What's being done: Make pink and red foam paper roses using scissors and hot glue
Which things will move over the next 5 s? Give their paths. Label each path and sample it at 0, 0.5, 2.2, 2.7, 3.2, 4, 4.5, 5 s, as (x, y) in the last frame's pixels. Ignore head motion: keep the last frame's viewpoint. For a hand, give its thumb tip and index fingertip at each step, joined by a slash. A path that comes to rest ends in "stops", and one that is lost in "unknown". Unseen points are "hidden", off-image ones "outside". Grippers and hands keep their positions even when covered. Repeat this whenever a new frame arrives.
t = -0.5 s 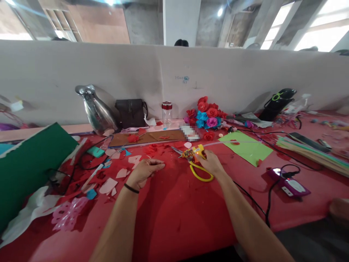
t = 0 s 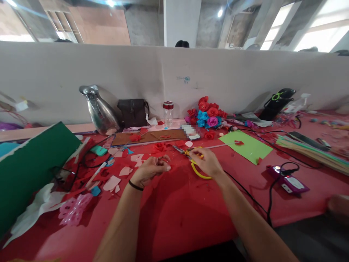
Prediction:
red foam rose on wire stem: (159, 149) (166, 149) hidden (163, 150) (163, 149) (163, 149) (162, 151) (148, 146)
left hand: (171, 169)/(169, 165) (168, 158)/(163, 159) unknown
right hand: (190, 154)/(189, 157) (175, 158)/(175, 158) (174, 147)/(174, 148) (175, 146)/(173, 147) (183, 152)/(182, 150) (172, 154)/(169, 152) (171, 158)/(169, 151) (156, 181)/(151, 180)

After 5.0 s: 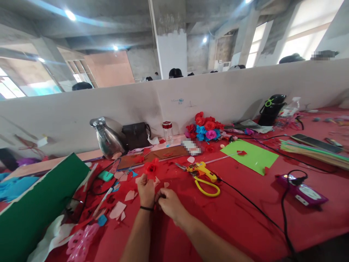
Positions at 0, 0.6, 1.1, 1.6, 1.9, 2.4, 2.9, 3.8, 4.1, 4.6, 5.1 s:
red foam rose on wire stem: (152, 167) (159, 170) (162, 169) (165, 167) (165, 166) (162, 166) (155, 168) (161, 162) (162, 161) (162, 161) (138, 161)
left hand: (156, 176)/(151, 182) (163, 175)/(161, 173) (166, 175)/(164, 172) (167, 176)/(164, 177) (167, 176)/(164, 177) (166, 176)/(165, 175) (160, 176)/(157, 178) (156, 175)/(156, 174) (145, 172)/(143, 181) (161, 174)/(161, 179) (152, 173)/(148, 175)
right hand: (161, 203)/(156, 203) (172, 176)/(170, 174) (175, 173)/(172, 170) (173, 177)/(170, 174) (171, 177)/(167, 175) (166, 178)/(165, 178) (161, 185)/(159, 184) (164, 183)/(161, 183) (162, 183)/(160, 182) (163, 183)/(160, 183) (162, 187)/(161, 194)

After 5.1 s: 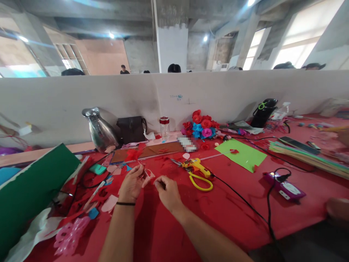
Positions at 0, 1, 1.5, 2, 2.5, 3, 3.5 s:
red foam rose on wire stem: (133, 155) (158, 158) (156, 159) (159, 156) (158, 157) (155, 161) (152, 160)
left hand: (147, 167)/(143, 169) (162, 175)/(163, 174) (164, 177)/(161, 177) (159, 170)/(157, 175) (164, 177)/(161, 177) (150, 176)/(150, 181) (149, 176)/(146, 179)
right hand: (157, 181)/(155, 188) (162, 180)/(161, 186) (159, 182)/(159, 185) (160, 180)/(159, 183) (160, 180)/(160, 184) (159, 179)/(160, 186) (161, 181)/(160, 182)

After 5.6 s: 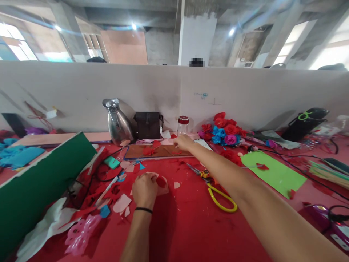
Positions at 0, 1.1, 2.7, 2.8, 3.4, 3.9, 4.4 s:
thin pink wire stem: hidden (145, 150) (138, 168) (154, 173) (163, 180) (182, 235) (180, 208)
red foam petal: hidden hidden (181, 200) (181, 206) (176, 198) (182, 184) (182, 181)
left hand: (154, 177)/(157, 178) (138, 168)/(140, 161) (156, 193)/(152, 183) (164, 201)/(162, 189) (171, 202)/(167, 199) (187, 221)/(186, 224) (185, 187)/(180, 184)

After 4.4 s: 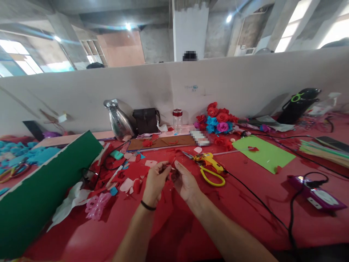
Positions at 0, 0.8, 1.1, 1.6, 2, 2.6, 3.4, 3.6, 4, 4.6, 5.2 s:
yellow hot glue gun: (209, 159) (209, 158) (208, 158) (202, 160) (199, 164) (198, 165) (201, 161) (203, 158) (204, 154) stops
thin pink wire stem: (171, 182) (168, 165) (171, 164) (171, 164) (171, 164) (171, 165) (171, 164) (167, 163) (173, 161) (174, 157) (183, 158)
red foam petal: (172, 162) hidden hidden hidden hidden hidden hidden hidden (182, 167) (185, 161) (189, 155)
left hand: (174, 165)/(171, 165) (179, 168)/(176, 169) (180, 170)/(177, 170) (179, 171)/(177, 170) (179, 171)/(178, 172) (178, 172)/(178, 173) (178, 172)/(177, 171) (176, 169)/(176, 169) (179, 172)/(180, 171) (178, 163)/(181, 159) (185, 158)/(184, 157)
right hand: (175, 163)/(176, 164) (211, 164)/(215, 163) (211, 164)/(213, 165) (202, 168)/(205, 167) (199, 172)/(197, 165) (198, 173)/(195, 164) (201, 166)/(201, 164) (202, 162)/(206, 165) (185, 169)/(181, 168) (186, 162)/(186, 163) (190, 152)/(191, 153)

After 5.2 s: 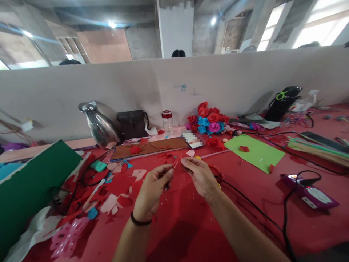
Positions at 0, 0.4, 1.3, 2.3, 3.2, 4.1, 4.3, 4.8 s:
thin pink wire stem: (173, 168) (172, 167) (176, 170) (176, 173) (175, 176) (175, 192) (175, 186) (175, 187)
red foam petal: (181, 164) (179, 165) (179, 165) (179, 166) (177, 166) (169, 161) stops
left hand: (176, 169)/(175, 166) (174, 169)/(173, 170) (177, 167)/(176, 172) (177, 168)/(175, 171) (175, 169)/(174, 169) (170, 167)/(167, 170) (171, 170)/(169, 170) (170, 171)/(167, 173)
right hand: (181, 161)/(182, 161) (181, 163)/(182, 161) (181, 163)/(180, 164) (180, 161)/(182, 167) (179, 165)/(182, 167) (168, 177)/(169, 175) (169, 176)/(168, 179) (168, 179)/(167, 180)

